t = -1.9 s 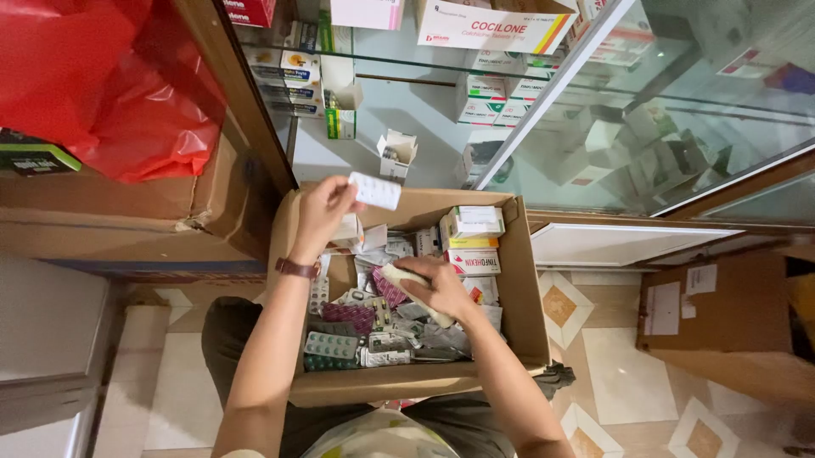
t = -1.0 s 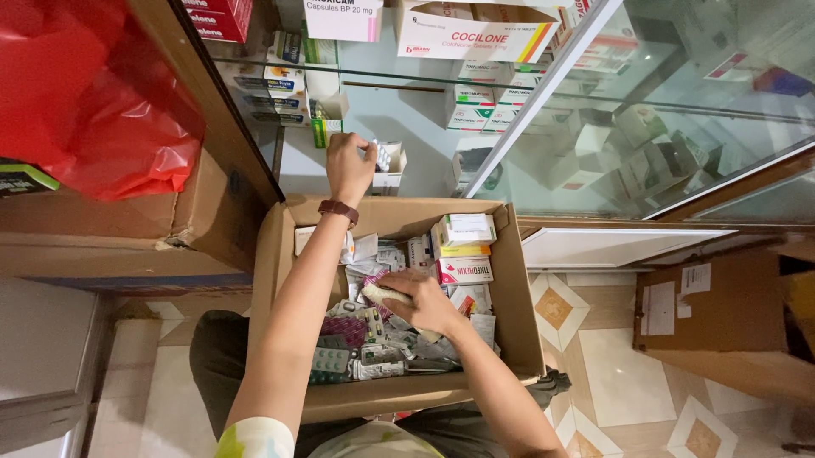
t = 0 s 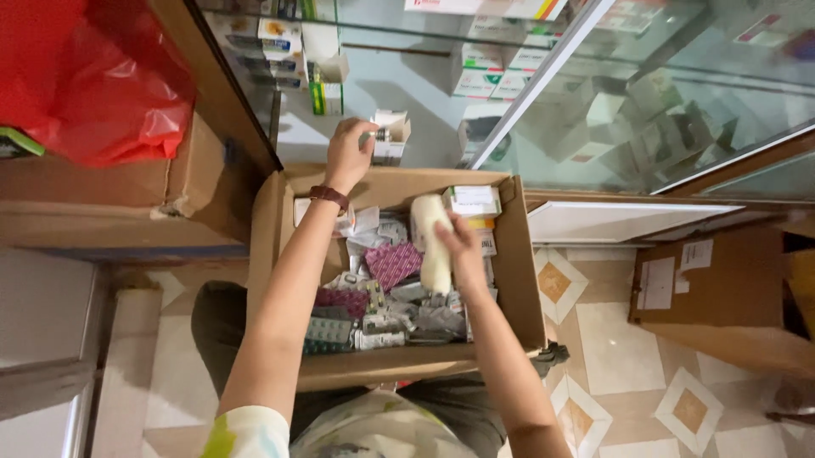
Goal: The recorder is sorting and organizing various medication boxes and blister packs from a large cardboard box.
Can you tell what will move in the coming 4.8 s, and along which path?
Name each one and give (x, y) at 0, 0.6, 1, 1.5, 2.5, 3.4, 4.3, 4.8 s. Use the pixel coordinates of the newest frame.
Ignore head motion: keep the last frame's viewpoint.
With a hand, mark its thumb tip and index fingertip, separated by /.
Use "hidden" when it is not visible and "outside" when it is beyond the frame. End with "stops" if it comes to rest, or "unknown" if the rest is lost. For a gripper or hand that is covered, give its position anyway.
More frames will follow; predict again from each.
cream cloth: (432, 242) (454, 229) (457, 227) (455, 222) (380, 188) (430, 224) (358, 248) (378, 265)
white blister pack: hidden hidden hidden hidden (381, 219) (357, 211) (346, 201) (358, 210)
left hand: (370, 138)/(374, 128) (378, 302)/(376, 299) (400, 304)/(398, 300) (401, 316)/(400, 301) (366, 197)/(384, 183) (354, 197)/(361, 178) (328, 186)/(360, 174) (353, 192)/(361, 189)
right hand: (437, 225)/(437, 212) (466, 215)/(461, 204) (467, 214)/(462, 203) (468, 210)/(462, 200) (385, 215)/(388, 186) (438, 204)/(434, 188) (375, 269)/(358, 242) (389, 276)/(363, 240)

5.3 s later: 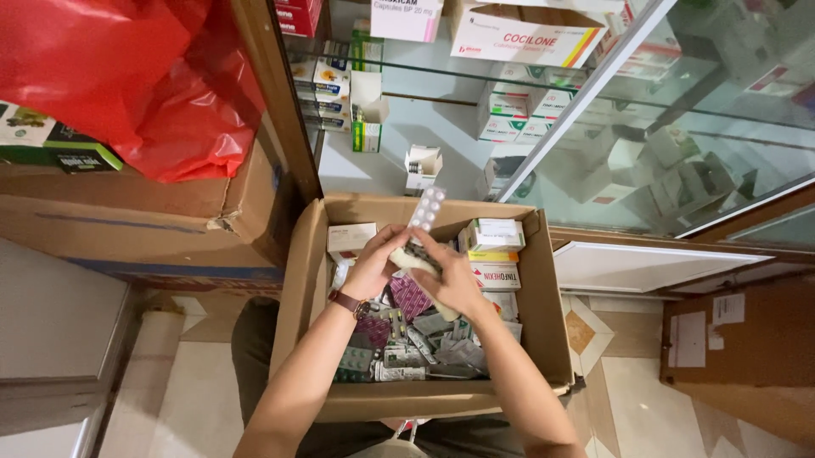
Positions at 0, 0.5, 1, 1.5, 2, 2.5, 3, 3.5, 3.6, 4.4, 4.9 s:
cream cloth: (415, 267) (398, 269) (391, 278) (388, 276) (394, 278) (433, 250) (454, 281) (451, 287) (450, 287) (449, 286) (441, 285)
small open white medicine carton: (422, 169) (422, 169) (422, 169) (422, 169) (420, 159) (436, 161) (454, 225) (441, 234) (443, 233) (447, 235) (441, 148)
white blister pack: (427, 210) (388, 181) (407, 158) hidden hidden hidden hidden hidden hidden hidden hidden
left hand: (402, 232)/(410, 231) (371, 198)/(369, 202) (395, 146)/(389, 144) (413, 146)/(403, 145) (439, 175)/(410, 149) (425, 182)/(418, 143) (454, 242)/(438, 203) (446, 239)/(426, 198) (444, 235)/(418, 193) (431, 253)/(449, 219) (433, 176)/(434, 124)
right hand: (415, 275)/(416, 230) (406, 284)/(398, 240) (404, 290)/(390, 261) (404, 290)/(391, 262) (402, 291)/(393, 264) (428, 253)/(441, 222) (435, 244)/(446, 224) (429, 253)/(439, 225) (428, 253)/(439, 233) (429, 259)/(431, 242) (427, 255)/(429, 242)

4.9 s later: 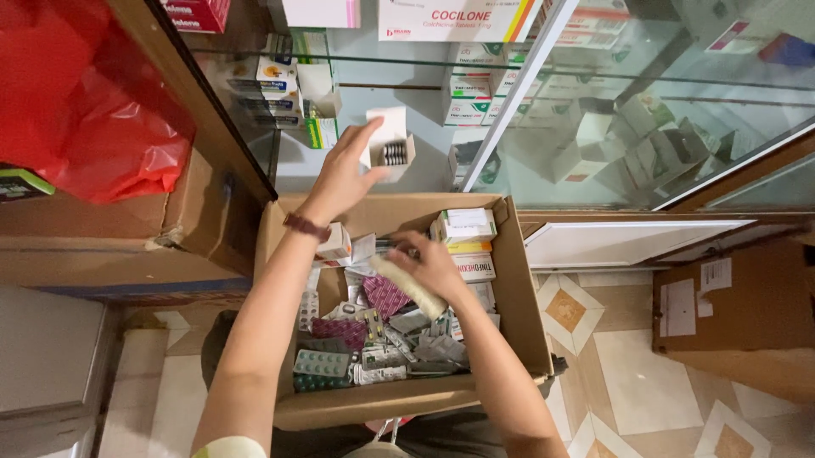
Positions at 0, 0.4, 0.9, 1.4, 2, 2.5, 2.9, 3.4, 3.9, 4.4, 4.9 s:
cream cloth: (409, 286) (400, 296) (405, 291) (445, 224) (460, 211) (443, 225) (443, 217) (439, 218) (458, 217) (380, 209) (362, 226)
white blister pack: hidden hidden hidden hidden hidden hidden hidden (418, 304) (394, 253) (375, 237) (356, 205)
left hand: (387, 173)/(380, 119) (388, 174)/(391, 140) (384, 175)/(386, 133) (380, 229)/(378, 225) (362, 349)/(363, 337) (399, 343)/(406, 322) (413, 315)/(411, 302) (403, 332)/(394, 333) (399, 254)/(401, 246) (364, 223)/(376, 199) (335, 212)/(367, 198)
right hand: (390, 257)/(394, 243) (380, 266)/(383, 260) (389, 261)/(386, 254) (459, 199)/(449, 198) (466, 193)/(462, 188) (443, 207)/(442, 202) (447, 198)/(444, 202) (443, 199)/(439, 194) (472, 198)/(461, 184) (386, 234)/(383, 209) (373, 253)/(354, 233)

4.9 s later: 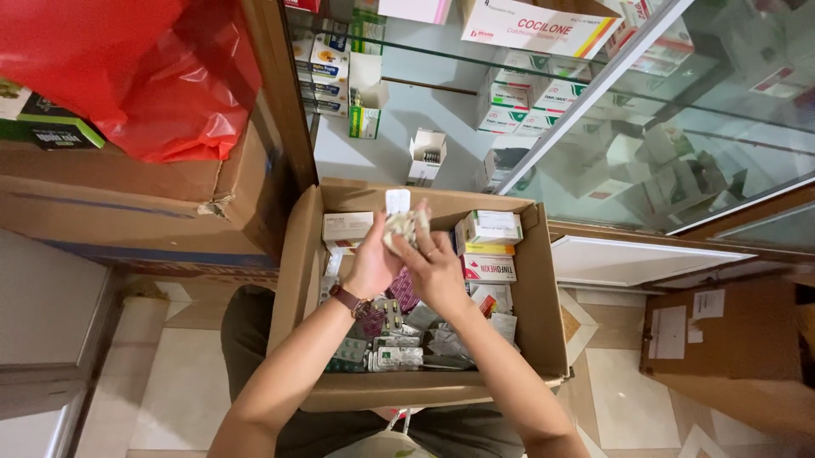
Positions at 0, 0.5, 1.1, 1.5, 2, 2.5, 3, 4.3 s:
cream cloth: (404, 229) (450, 250) (411, 226) (397, 284) (427, 287) (445, 286) (421, 272) (421, 271)
white blister pack: (397, 207) (387, 218) (393, 246) (385, 215) (400, 218) (404, 225) (407, 148) (424, 142)
left hand: (376, 212)/(409, 202) (380, 210)/(390, 195) (390, 218)/(419, 212) (370, 206)/(390, 196) (387, 206)/(394, 194) (384, 209)/(383, 214) (400, 147)/(390, 148) (421, 147)/(416, 147)
right hand: (409, 257)/(396, 235) (458, 234)/(458, 212) (408, 252)/(409, 222) (394, 291)/(383, 265) (419, 281)/(407, 251) (437, 278)/(423, 255) (429, 283)/(418, 253) (429, 284)/(419, 253)

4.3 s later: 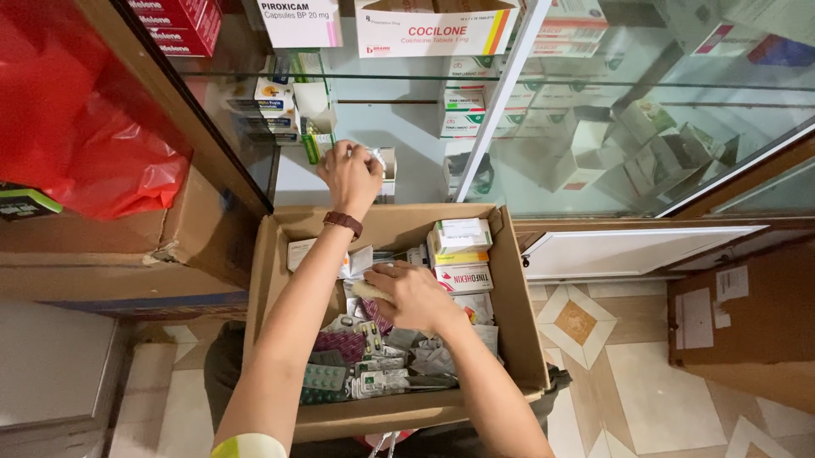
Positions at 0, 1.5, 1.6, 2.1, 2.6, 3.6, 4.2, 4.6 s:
cream cloth: (371, 293) (410, 255) (407, 253) (413, 254) (412, 254) (405, 278) (373, 251) (352, 255)
white blister pack: hidden hidden hidden hidden (370, 245) (346, 230) (360, 240) (370, 247)
left hand: (373, 163)/(368, 164) (397, 360)/(395, 363) (399, 356)/(397, 360) (394, 337)/(398, 340) (358, 241)/(375, 221) (327, 220)/(346, 211) (363, 234)/(387, 224) (327, 231)/(359, 210)
right hand: (380, 304)/(368, 274) (413, 256)/(412, 232) (411, 255)/(409, 230) (414, 244)/(414, 220) (417, 236)/(421, 210) (401, 268)/(394, 251) (371, 264)/(371, 231) (361, 280)/(348, 253)

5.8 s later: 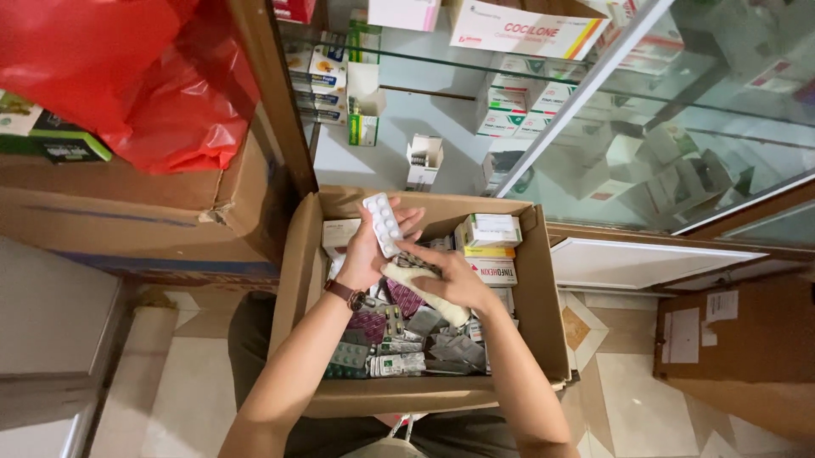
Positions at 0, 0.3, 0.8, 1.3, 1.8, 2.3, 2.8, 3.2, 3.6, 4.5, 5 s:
cream cloth: (423, 290) (434, 278) (435, 273) (432, 273) (437, 264) (453, 260) (452, 270) (446, 268) (456, 264) (435, 265) (445, 267)
small open white medicine carton: (424, 160) (424, 160) (424, 160) (424, 160) (425, 153) (443, 155) (441, 220) (412, 220) (404, 223) (397, 220) (406, 220)
white blister pack: (383, 225) (395, 222) (406, 153) (418, 140) hidden hidden hidden hidden (448, 220) (426, 227) hidden
left hand: (357, 205)/(399, 199) (377, 208)/(394, 199) (393, 153)/(393, 155) (424, 148)/(414, 147) (440, 170)/(412, 144) (428, 173)/(428, 140) (431, 239)/(428, 198) (408, 239)/(388, 210) (397, 238)/(387, 206) (397, 235)/(383, 207) (398, 239)/(390, 205)
right hand: (418, 286)/(400, 246) (430, 267)/(414, 246) (429, 261)/(421, 238) (428, 265)/(420, 238) (430, 261)/(425, 233) (450, 236)/(461, 206) (460, 230)/(455, 236) (443, 233)/(451, 224) (467, 227)/(468, 229) (450, 237)/(449, 243) (445, 237)/(445, 231)

